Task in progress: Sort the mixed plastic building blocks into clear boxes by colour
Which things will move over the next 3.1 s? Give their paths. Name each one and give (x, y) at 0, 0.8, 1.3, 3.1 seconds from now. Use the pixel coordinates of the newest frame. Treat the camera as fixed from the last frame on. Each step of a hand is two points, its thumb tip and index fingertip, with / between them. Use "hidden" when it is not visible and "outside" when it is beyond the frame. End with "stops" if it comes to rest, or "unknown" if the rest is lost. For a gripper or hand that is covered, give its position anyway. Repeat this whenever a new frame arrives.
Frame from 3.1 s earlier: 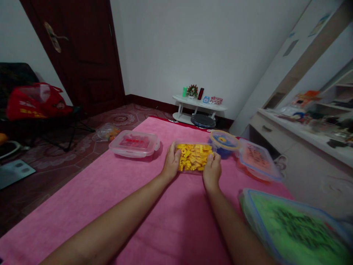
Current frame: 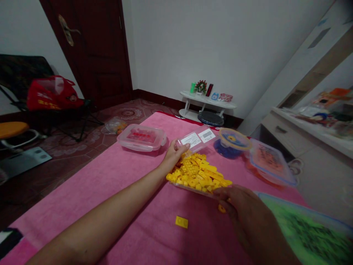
clear plastic box with white labels: (195, 144) (155, 145) (82, 194) (201, 136)
thin clear plastic lid: (197, 186) (153, 205) (109, 223) (85, 195)
left hand: (190, 144)/(184, 139) (132, 138)/(149, 145) (62, 166)/(77, 197) (194, 132)/(189, 132)

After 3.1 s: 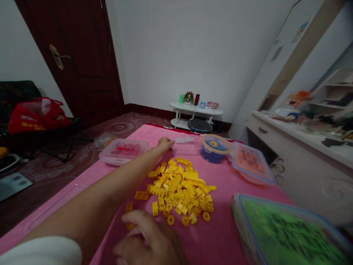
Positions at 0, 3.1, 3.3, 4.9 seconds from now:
left hand: (178, 141)/(174, 142) (111, 143)/(110, 147) unknown
right hand: (122, 251)/(119, 222) (129, 161)/(127, 158) (128, 160)/(128, 159) (133, 166)/(133, 161)

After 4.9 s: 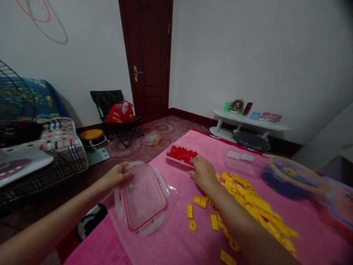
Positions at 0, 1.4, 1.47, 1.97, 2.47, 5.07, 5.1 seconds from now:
clear rectangular box for red blocks: (182, 158) (255, 208) (255, 210) (255, 192) (218, 152) (206, 149) (206, 149)
round clear container: (288, 180) (288, 180) (288, 180) (288, 180) (288, 180) outside outside
round lid with yellow seal: (295, 174) (295, 174) (295, 174) (295, 174) (295, 174) outside outside
right hand: (191, 169)/(191, 164) (292, 236)/(284, 234) (295, 237)/(288, 240) (285, 219)/(273, 214) (235, 183)/(231, 171) outside/(334, 215) outside/(331, 230)

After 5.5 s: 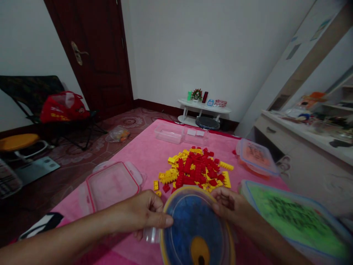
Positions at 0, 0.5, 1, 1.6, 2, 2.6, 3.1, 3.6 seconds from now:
round clear container: (196, 234) (200, 244) (206, 237) (210, 233) (209, 230) (207, 229) (205, 232) (202, 254)
round lid with yellow seal: (196, 231) (200, 239) (206, 233) (211, 229) (210, 226) (208, 218) (207, 215) (204, 218)
left hand: (175, 223)/(156, 229) (177, 226)/(163, 220) (185, 210)/(178, 194) outside outside outside/(200, 253) (189, 254)/(197, 246) (205, 264)/(213, 255)
right hand: (212, 207)/(212, 206) (203, 193)/(193, 197) (206, 191)/(213, 185) (210, 189)/(215, 187) (209, 185)/(211, 184) (211, 264)/(208, 240) (201, 250)/(196, 244) (211, 248)/(202, 238)

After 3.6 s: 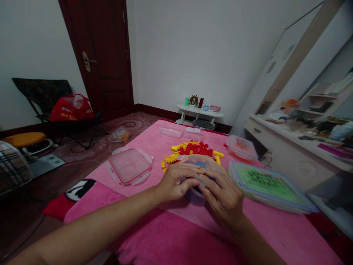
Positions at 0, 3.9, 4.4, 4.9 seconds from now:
round clear container: (199, 185) (222, 130) (215, 133) (216, 133)
round lid with yellow seal: (200, 169) (131, 158) stops
left hand: (200, 182)/(205, 181) (202, 149)/(198, 141) (206, 151)/(202, 142) (203, 149)/(201, 146)
right hand: (204, 185)/(198, 176) (227, 127)/(227, 123) (216, 138)/(214, 132) (278, 181)/(282, 182)

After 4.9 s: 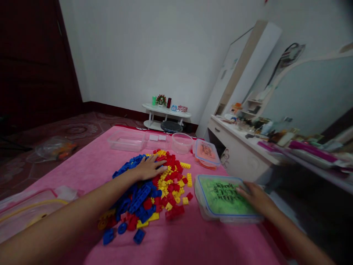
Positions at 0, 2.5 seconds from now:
blue-rimmed lid with black writing: (226, 194) (71, 137)
left hand: (167, 167)/(166, 161) (44, 174)/(40, 170)

